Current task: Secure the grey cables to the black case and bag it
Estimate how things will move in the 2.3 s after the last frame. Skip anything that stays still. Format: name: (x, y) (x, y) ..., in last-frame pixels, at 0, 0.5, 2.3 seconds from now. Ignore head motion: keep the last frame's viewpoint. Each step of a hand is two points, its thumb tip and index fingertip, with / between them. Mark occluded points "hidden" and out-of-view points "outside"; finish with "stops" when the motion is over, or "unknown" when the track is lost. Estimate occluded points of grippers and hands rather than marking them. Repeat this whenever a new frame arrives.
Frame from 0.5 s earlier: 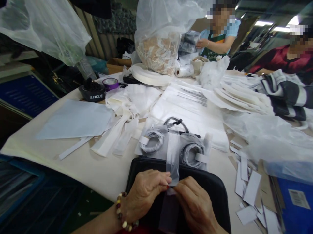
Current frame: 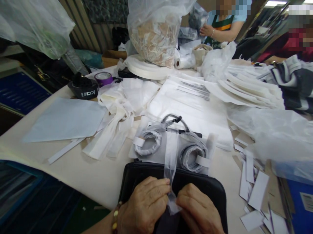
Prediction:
black case: (174, 198) (179, 207) (174, 209)
translucent wrapping strip: (171, 162) (171, 170) (169, 174)
left hand: (165, 205)/(173, 200) (162, 216)/(171, 208) (164, 225)/(174, 203)

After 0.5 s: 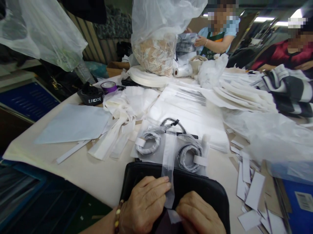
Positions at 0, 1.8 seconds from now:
left hand: (161, 205)/(169, 201) (163, 218)/(172, 198)

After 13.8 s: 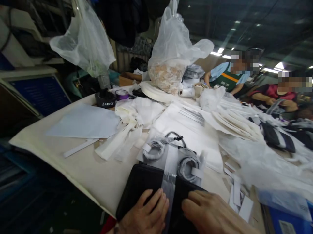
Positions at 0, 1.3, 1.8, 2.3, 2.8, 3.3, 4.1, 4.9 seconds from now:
black case: (171, 201) (169, 198) (170, 194) (167, 200) stops
translucent wrapping strip: (170, 174) (171, 170) (187, 197) stops
coiled grey cable: (154, 150) (154, 150) (154, 150) (163, 161) (165, 165) (164, 169) (173, 165) (173, 165)
coiled grey cable: (189, 168) (189, 168) (189, 168) (205, 189) (210, 179) (210, 179) (203, 187) (205, 190)
left hand: (166, 217)/(169, 204) (160, 210)/(165, 209) (139, 181)/(139, 162) (165, 153)/(159, 154) (175, 160)/(171, 156) (167, 164)/(166, 160) (224, 167)/(214, 158) (220, 163)/(213, 160)

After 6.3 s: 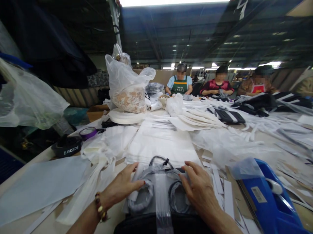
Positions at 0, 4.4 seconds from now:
small clear plastic bag: (246, 169) (162, 192)
left hand: (142, 179)/(140, 163) (165, 211)/(167, 198)
right hand: (183, 174)/(181, 169) (177, 219)/(167, 206)

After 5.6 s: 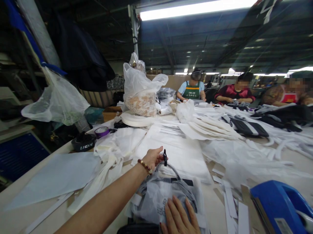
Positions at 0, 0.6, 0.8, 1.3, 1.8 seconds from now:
grey cord loop with black clip: (167, 163) (171, 169) (173, 171) (164, 168) (167, 170)
small clear plastic bag: (164, 198) (165, 199) (162, 201) (164, 205) (165, 202)
small white wrapping sheet: hidden (164, 146) (172, 154) (174, 157) (158, 220)
left hand: (164, 147)/(166, 156) (171, 163)/(169, 160) (169, 171)/(169, 170) (168, 171)/(169, 172) (159, 169)/(168, 168)
right hand: (165, 221)/(163, 208) (164, 219)/(163, 207) (169, 220)/(166, 205) (166, 164)/(165, 166) (168, 208)/(162, 216)

